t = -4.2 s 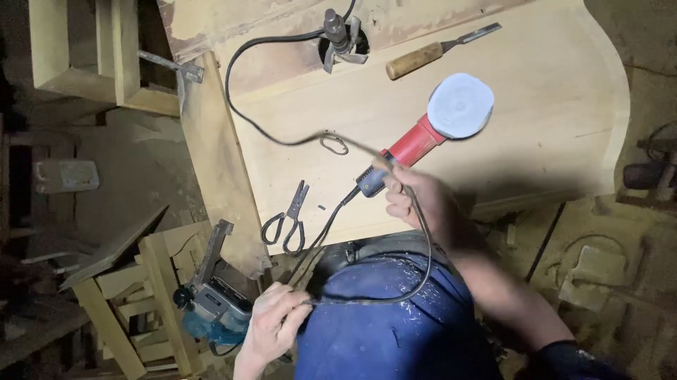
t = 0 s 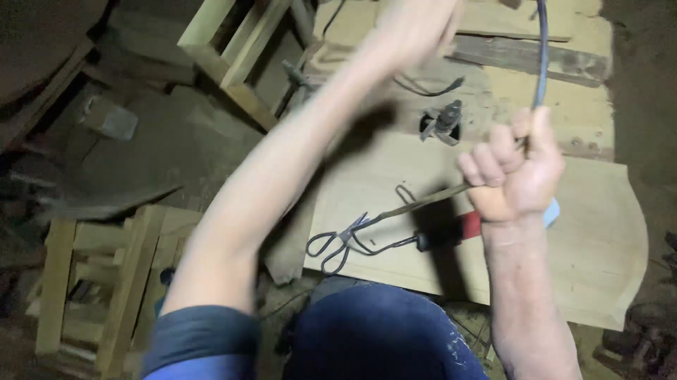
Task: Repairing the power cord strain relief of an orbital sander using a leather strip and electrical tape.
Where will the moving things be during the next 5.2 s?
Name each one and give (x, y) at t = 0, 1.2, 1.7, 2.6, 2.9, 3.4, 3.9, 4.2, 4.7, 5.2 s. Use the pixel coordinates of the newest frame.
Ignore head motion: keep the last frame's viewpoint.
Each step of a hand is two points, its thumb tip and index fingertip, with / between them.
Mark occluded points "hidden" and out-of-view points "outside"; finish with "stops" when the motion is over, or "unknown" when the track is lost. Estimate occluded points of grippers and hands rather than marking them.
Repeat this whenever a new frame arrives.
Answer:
black power cord: (543, 53) (464, 118) (459, 110) (448, 100) (464, 118) (471, 97) (482, 74) (478, 121) (476, 109) (488, 121)
tan cord sleeve: (455, 191) (496, 198) (505, 189) (489, 188) (514, 200) (507, 203) (513, 200) (510, 200) (513, 203) (504, 198)
left hand: (425, 96)/(459, 35) (440, 260)/(437, 266) (439, 252)/(434, 261) (433, 265)/(430, 273) (418, 244)/(412, 262) (431, 263)/(416, 278) (433, 269)/(423, 279) (431, 252)/(435, 245) (434, 263)/(427, 273) (428, 267)/(418, 272)
right hand: (537, 110)/(515, 140) (517, 175)/(501, 199) (513, 193)/(487, 232) (498, 191)/(477, 234) (508, 204)/(479, 216) (515, 212)/(499, 239) (520, 211)/(501, 242) (513, 204)/(495, 218) (517, 209)/(499, 233) (496, 204)/(478, 228)

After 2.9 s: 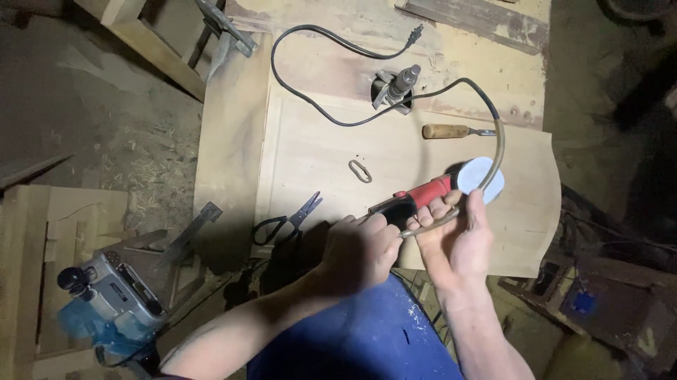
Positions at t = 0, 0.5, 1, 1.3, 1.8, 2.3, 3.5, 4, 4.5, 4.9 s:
black power cord: (439, 92) (446, 67) (462, 40) (454, 96) (456, 84) (462, 97) (421, 41) (453, 36) (523, 1) (487, 21)
tan cord sleeve: (483, 185) (473, 186) (483, 185) (479, 184) (484, 189) (471, 181) (390, 171) (392, 171) (436, 132) (429, 131)
left hand: (387, 235)/(382, 255) (399, 252)/(384, 269) (401, 257)/(390, 268) (401, 243)/(404, 234) (408, 258)/(399, 267) (396, 256)/(384, 260) outside unknown
right hand: (476, 188)/(448, 202) (479, 194)/(465, 223) (489, 196)/(469, 228) (480, 187)/(464, 204) (486, 195)/(470, 221) (463, 187)/(444, 212) (438, 35)/(436, 90) (441, 61)/(441, 101) (531, 31)/(510, 77) (482, 46)/(483, 76)

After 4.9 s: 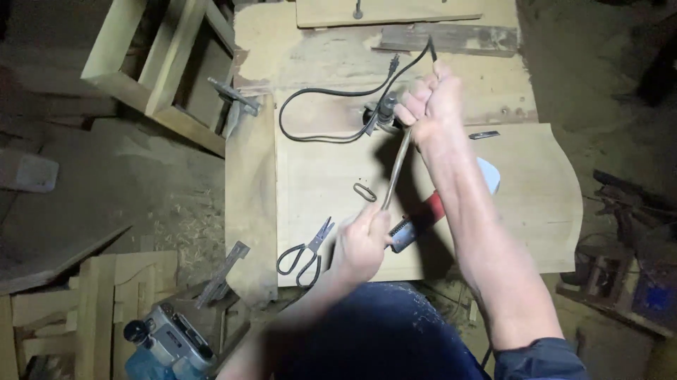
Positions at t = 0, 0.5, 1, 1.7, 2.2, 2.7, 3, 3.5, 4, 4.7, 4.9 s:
black power cord: (428, 44) (431, 54) (433, 66) (371, 88) (361, 70) (381, 90) (417, 51) (407, 92) (440, 47) (405, 167) (416, 154)
tan cord sleeve: (406, 142) (433, 166) (446, 167) (381, 194) (355, 185) (368, 208) (399, 163) (394, 180) (386, 177) (428, 160) (438, 159)
left hand: (383, 214)/(383, 231) (387, 223)/(382, 219) (389, 230)/(385, 245) (358, 4)/(385, 14) unknown
right hand: (439, 63)/(444, 87) (455, 131)/(436, 166) (460, 154)/(439, 185) (380, 105)/(378, 140) (359, 87)/(372, 121) (385, 116)/(398, 148) (422, 89)/(429, 125) (418, 99)/(429, 124) (432, 95)/(413, 126) (470, 86)/(469, 107) (482, 81)/(485, 108)

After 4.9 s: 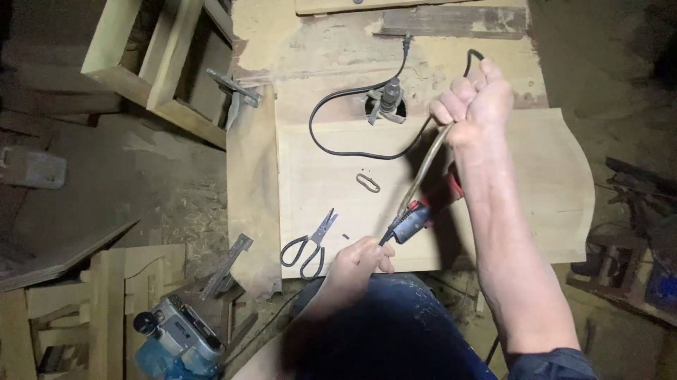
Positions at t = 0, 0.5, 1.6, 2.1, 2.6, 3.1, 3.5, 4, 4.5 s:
black power cord: (413, 142) (406, 141) (370, 52) (379, 63) (371, 77) (382, 75) (371, 84) (408, 72) (368, 140)
tan cord sleeve: (436, 148) (432, 152) (367, 202) (373, 184) (378, 172) (374, 181) (376, 180) (393, 173) (376, 196)
left hand: (376, 247)/(386, 272) (392, 241)/(404, 237) (328, 36)/(330, 43) (365, 194)/(368, 197) (368, 226)/(368, 243) (370, 208)/(370, 201) (365, 200)/(368, 227) (370, 235)/(367, 249) (369, 217)/(370, 234)
right hand: (480, 64)/(484, 93) (467, 69)/(470, 103) (373, 118)/(386, 149) (381, 112)/(385, 144) (393, 104)/(406, 124) (399, 106)/(409, 137) (393, 108)/(407, 132) (418, 94)/(428, 127) (379, 130)/(394, 152)

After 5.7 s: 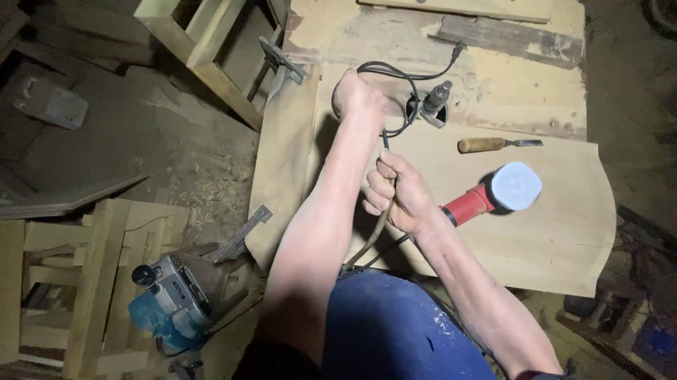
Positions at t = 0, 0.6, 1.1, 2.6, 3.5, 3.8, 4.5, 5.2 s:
black power cord: (407, 84) (431, 71) (433, 70) (434, 77) (450, 73) (475, 84) (476, 102) (486, 90)
tan cord sleeve: (382, 220) (418, 186) (410, 182) (395, 182) (458, 179) (492, 201) (519, 212) (511, 206)
left hand: (344, 79)/(364, 74) (395, 198)/(399, 201) (409, 197)/(404, 196) (390, 191)/(391, 211) (405, 240)/(407, 250) (415, 248)/(408, 252) (435, 248)/(429, 264) (441, 261)/(425, 272)
right hand: (381, 154)/(394, 180) (442, 123)/(453, 151) (434, 121)/(444, 155) (417, 119)/(423, 150) (482, 139)/(450, 164) (506, 176)/(484, 201) (508, 209)/(496, 233) (499, 209)/(481, 238)

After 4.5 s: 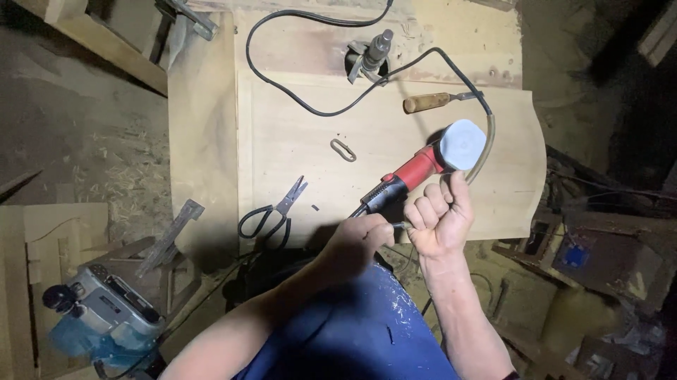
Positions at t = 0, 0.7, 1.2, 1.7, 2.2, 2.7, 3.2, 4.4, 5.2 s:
black power cord: (423, 56) (433, 41) (360, 78) (374, 58) (352, 67) (385, 19) (373, 21) outside outside
tan cord sleeve: (471, 176) (463, 171) (390, 188) (356, 193) (343, 183) (375, 153) (348, 159) (411, 126) (358, 181)
left hand: (392, 223)/(387, 240) (398, 235)/(383, 249) (351, 18)/(365, 24) outside outside (353, 105)/(347, 98) (341, 181)/(346, 197) (342, 211)/(339, 217) outside/(326, 7)
right hand: (461, 173)/(450, 200) (452, 175)/(436, 207) (376, 211)/(384, 232) (372, 100)/(376, 140) (350, 94)/(358, 126) (396, 82)/(402, 115) (377, 88)/(383, 110) (450, 64)/(456, 83) (361, 95)/(374, 128)

